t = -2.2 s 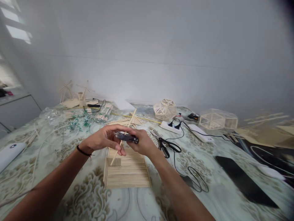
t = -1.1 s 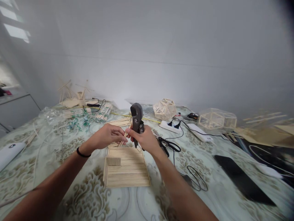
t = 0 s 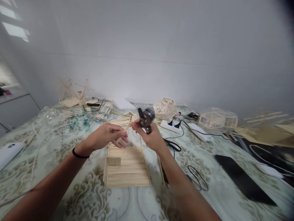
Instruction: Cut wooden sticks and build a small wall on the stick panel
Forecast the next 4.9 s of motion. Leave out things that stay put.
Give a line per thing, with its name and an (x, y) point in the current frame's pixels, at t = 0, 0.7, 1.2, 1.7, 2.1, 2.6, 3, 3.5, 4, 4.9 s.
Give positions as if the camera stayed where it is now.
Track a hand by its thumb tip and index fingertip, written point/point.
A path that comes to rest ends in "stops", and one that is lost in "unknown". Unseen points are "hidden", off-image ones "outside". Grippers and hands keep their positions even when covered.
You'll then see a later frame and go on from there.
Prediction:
black hand cutter: (146, 118) (134, 135) (134, 132) (132, 127) (146, 117) (146, 116) (147, 115) (144, 116) (132, 128) (147, 117)
thin wooden stick: (127, 128) (125, 140) (124, 139) (120, 134) (114, 140) hidden hidden hidden hidden hidden
thin wooden stick: hidden hidden hidden hidden hidden hidden hidden (117, 114) (137, 117) (134, 124)
left hand: (128, 134)/(127, 141) (127, 140)/(125, 150) (127, 140)/(124, 149) (124, 134)/(120, 142) (117, 137)/(114, 139) (109, 129)/(109, 131) (109, 131)/(108, 127) (109, 121)/(107, 121) (122, 129)/(119, 130) (130, 133)/(130, 139)
right hand: (133, 126)/(134, 128) (140, 131)/(132, 124) (139, 132)/(134, 127) (136, 131)/(136, 133) (142, 121)/(145, 128) (142, 120)/(145, 128) (141, 120)/(144, 128) (138, 121)/(138, 122) (137, 129)/(130, 121) (133, 122)/(134, 124)

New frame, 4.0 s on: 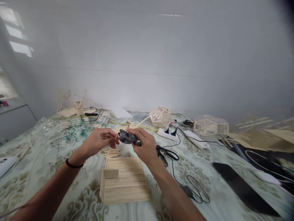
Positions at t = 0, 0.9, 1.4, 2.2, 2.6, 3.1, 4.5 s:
black hand cutter: (129, 138) (142, 127) (145, 132) (130, 145) (133, 135) (126, 141) (133, 130)
thin wooden stick: (133, 128) (130, 135) (127, 129) (134, 139) (133, 132) (123, 140) (123, 142)
left hand: (119, 139)/(116, 141) (127, 144)/(127, 150) (124, 142)/(125, 148) (124, 152)/(124, 157) (116, 146)/(115, 150) (116, 142)/(123, 129) (124, 145)/(123, 146)
right hand: (134, 139)/(126, 132) (129, 133)/(131, 135) (139, 133)/(136, 129) (134, 144)/(131, 143) (134, 140)/(136, 140) (129, 146)/(131, 145) (121, 139)/(123, 140)

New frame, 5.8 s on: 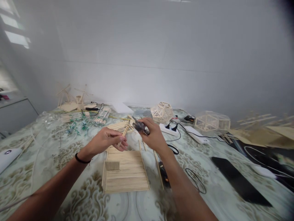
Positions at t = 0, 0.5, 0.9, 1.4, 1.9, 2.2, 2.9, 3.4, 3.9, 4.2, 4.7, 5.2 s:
black hand cutter: (141, 127) (130, 141) (132, 140) (140, 125) (148, 120) (149, 119) (148, 119) (148, 124) (141, 171) (157, 155) (149, 160) (150, 156)
thin wooden stick: (125, 132) (126, 143) (122, 148) (114, 138) (110, 144) hidden hidden hidden hidden hidden hidden hidden
thin wooden stick: hidden hidden hidden hidden hidden hidden hidden (118, 126) (136, 155) (122, 162) (143, 162) (139, 163)
left hand: (126, 138)/(126, 145) (125, 150)/(125, 157) (124, 152)/(124, 159) (119, 139)/(115, 145) (111, 142)/(106, 144) (109, 137)/(108, 140) (111, 139)/(112, 139) (108, 132)/(108, 134) (119, 169)/(116, 176) (118, 168)/(118, 178) (136, 180)/(139, 188) (137, 181)/(137, 186)
right hand: (139, 129)/(136, 126) (136, 137)/(129, 133) (135, 137)/(129, 132) (139, 129)/(141, 134) (143, 122)/(149, 132) (143, 121)/(151, 131) (142, 123)/(147, 131) (140, 128)/(147, 138) (141, 166)/(132, 152) (146, 158)/(146, 159) (137, 166)/(139, 170) (139, 159)/(141, 161)

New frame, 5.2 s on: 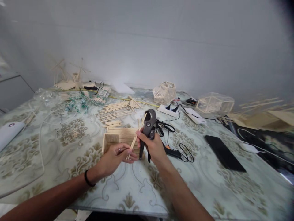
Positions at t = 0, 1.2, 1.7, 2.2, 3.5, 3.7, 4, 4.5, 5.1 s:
black hand cutter: (148, 129) (147, 140) (143, 148) (150, 133) (136, 152) (160, 134) (154, 133) (142, 135) (143, 134)
thin wooden stick: (137, 135) (139, 141) (143, 144) (146, 133) (126, 166) (130, 161) (134, 161) (130, 156) (132, 158)
left hand: (134, 149)/(134, 153) (134, 157)/(133, 162) (136, 161)/(134, 166) (131, 150)/(129, 157) (130, 161)/(134, 138) (132, 158)/(135, 142) (136, 165)/(142, 162) (132, 150)/(128, 138) (134, 151)/(130, 146)
right hand: (137, 131)/(139, 134) (147, 140)/(142, 134) (142, 146)/(137, 139) (146, 136)/(150, 138) (137, 154)/(140, 153) (143, 138)/(145, 142) (139, 140)/(136, 141) (131, 146)/(135, 147) (130, 144)/(134, 147)

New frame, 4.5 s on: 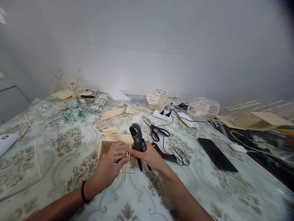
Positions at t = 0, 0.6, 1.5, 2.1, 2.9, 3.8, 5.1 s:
black hand cutter: (138, 141) (138, 140) (145, 137) (141, 137) (147, 145) (136, 159) (157, 135)
thin wooden stick: (127, 163) (129, 164) (132, 151) (129, 152) (130, 159) (127, 173) (127, 194)
left hand: (129, 157)/(125, 145) (131, 158)/(127, 153) (131, 157)/(131, 164) (131, 157)/(131, 159) (132, 163)/(129, 165) (133, 172)/(131, 176) (125, 200)/(126, 206)
right hand: (127, 152)/(131, 153) (127, 151)/(131, 153) (132, 145)/(134, 146) (127, 147)/(130, 144) (144, 143)/(143, 140) (134, 151)/(133, 150) (144, 137)/(140, 143)

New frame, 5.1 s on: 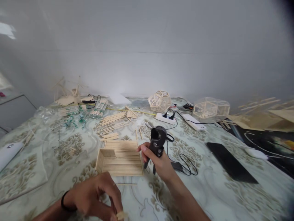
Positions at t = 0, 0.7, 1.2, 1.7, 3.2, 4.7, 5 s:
black hand cutter: (157, 144) (159, 141) (158, 140) (155, 141) (137, 115) stops
thin wooden stick: (122, 215) (104, 136) hidden hidden hidden hidden hidden
thin wooden stick: hidden hidden hidden hidden (123, 128) (130, 118) (129, 120)
left hand: outside (105, 134)/(105, 137) (106, 132)/(106, 135) (111, 132)/(108, 132) (122, 135)/(123, 138) (124, 133)/(126, 142) (124, 135)/(125, 144)
right hand: (142, 146)/(139, 153) (146, 142)/(145, 148) (145, 142)/(144, 148) (145, 142)/(143, 148) (121, 123)/(124, 127) (121, 123)/(126, 129) (122, 122)/(124, 120)

